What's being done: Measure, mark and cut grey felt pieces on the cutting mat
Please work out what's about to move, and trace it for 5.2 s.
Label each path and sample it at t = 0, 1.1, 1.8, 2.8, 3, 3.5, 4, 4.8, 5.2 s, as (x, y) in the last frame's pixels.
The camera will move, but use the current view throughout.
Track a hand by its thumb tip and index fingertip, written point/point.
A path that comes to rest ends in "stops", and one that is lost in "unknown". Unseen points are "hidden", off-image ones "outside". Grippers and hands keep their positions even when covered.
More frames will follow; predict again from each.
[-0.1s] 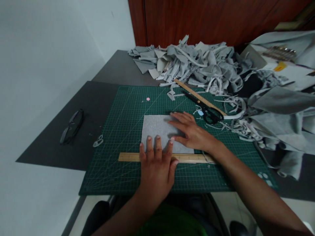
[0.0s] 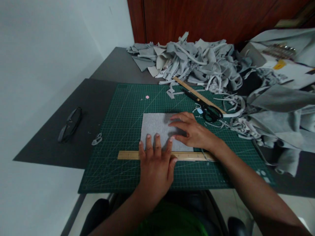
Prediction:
left hand: (174, 158)/(172, 141) (199, 190)/(187, 161) (206, 206)/(188, 160) (203, 196)/(182, 157) (181, 163)/(170, 152) (170, 158)/(168, 155) (169, 158)/(167, 156) (176, 162)/(173, 156) (176, 162)/(173, 156)
right hand: (172, 136)/(167, 127) (173, 141)/(171, 140) (174, 141)/(171, 140) (174, 142)/(171, 141) stops

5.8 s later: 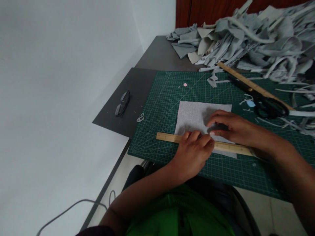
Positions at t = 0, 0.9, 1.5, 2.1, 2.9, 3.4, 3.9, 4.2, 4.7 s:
left hand: (206, 149)/(212, 143) (213, 150)/(213, 143) (208, 148)/(213, 145) (207, 147)/(216, 145) (206, 145)/(216, 143) (209, 148)/(215, 145) (208, 148)/(215, 145) (206, 147)/(214, 143) (207, 145)/(215, 144)

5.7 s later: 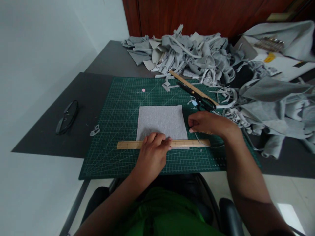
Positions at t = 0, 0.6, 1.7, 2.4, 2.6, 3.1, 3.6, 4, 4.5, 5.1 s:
light blue tailor's chalk: (194, 103) (194, 103) (194, 103) (193, 104) (190, 105) (185, 109) (182, 108) (170, 127) (168, 127) (177, 110)
left hand: (168, 146)/(173, 141) (168, 145)/(173, 140) (166, 144)/(174, 141) (168, 147)/(173, 143) (168, 148)/(173, 143) (168, 148)/(173, 143) (168, 147)/(172, 142) (167, 146)/(173, 142) (166, 148)/(171, 141) (160, 148)/(170, 144)
right hand: (192, 131)/(193, 129) (193, 121)/(192, 123) (194, 104)/(192, 102) (190, 107)/(190, 105) (187, 108)/(187, 105) (183, 111)/(180, 110) (178, 111)/(177, 109) (167, 132)/(167, 132) (166, 129)/(166, 130) (173, 107)/(176, 110)

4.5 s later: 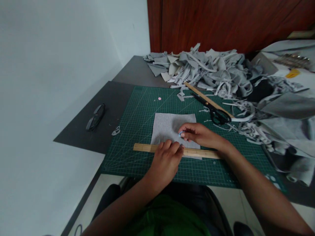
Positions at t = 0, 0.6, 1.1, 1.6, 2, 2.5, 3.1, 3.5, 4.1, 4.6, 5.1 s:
light blue tailor's chalk: (182, 134) (191, 118) (188, 121) (186, 154) (186, 153) (184, 126) (188, 123) (186, 130) (187, 139) stops
left hand: (179, 154)/(184, 148) (173, 153)/(182, 151) (170, 154)/(179, 156) (174, 150)/(174, 139) (176, 152)/(174, 134) (178, 153)/(174, 134) (178, 153)/(174, 133) (177, 150)/(175, 133) stops
right hand: (180, 135)/(180, 137) (188, 115)/(190, 118) (184, 122)/(185, 125) (186, 156)/(185, 159) (185, 153)/(184, 156) (181, 128)/(180, 129) (184, 123)/(185, 125) (185, 131)/(186, 133) (186, 141)/(187, 142) stops

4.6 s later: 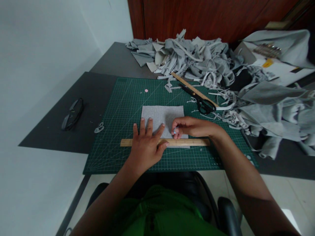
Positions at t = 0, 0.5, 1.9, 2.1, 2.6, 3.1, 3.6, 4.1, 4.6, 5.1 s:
light blue tailor's chalk: (175, 131) (175, 132) (177, 144) (177, 144) (175, 144) hidden hidden hidden (193, 148) (166, 152)
left hand: (166, 143)/(164, 126) (165, 143)/(164, 126) (165, 144)/(168, 145) (165, 143)/(167, 147) (161, 141)/(168, 146) (160, 142)/(167, 147) (160, 142)/(165, 148) (159, 142)/(167, 147) (159, 142)/(167, 147) (161, 136)/(167, 142)
right hand: (174, 133)/(175, 134) (174, 134)/(175, 134) (174, 146)/(177, 148) (174, 146)/(177, 148) (173, 146)/(172, 147) (172, 151)/(164, 149) (168, 153)/(162, 153) (178, 152)/(173, 154) (203, 154)/(193, 154) (176, 155)/(167, 155)

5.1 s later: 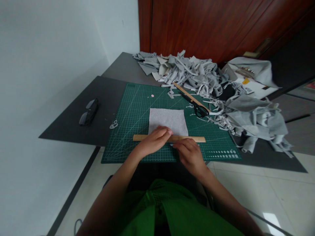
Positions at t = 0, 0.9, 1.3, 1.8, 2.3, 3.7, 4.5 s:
left hand: (169, 131)/(172, 137) (157, 120)/(170, 133) (155, 120)/(171, 133) (154, 121)/(171, 133) (154, 121)/(171, 133) (149, 119)/(170, 131) (162, 122)/(171, 136)
right hand: (180, 148)/(172, 148) (173, 144)/(168, 145) (162, 143)/(159, 145) (159, 144)/(158, 145) (180, 145)/(176, 147) (158, 143)/(153, 145) (172, 142)/(168, 143)

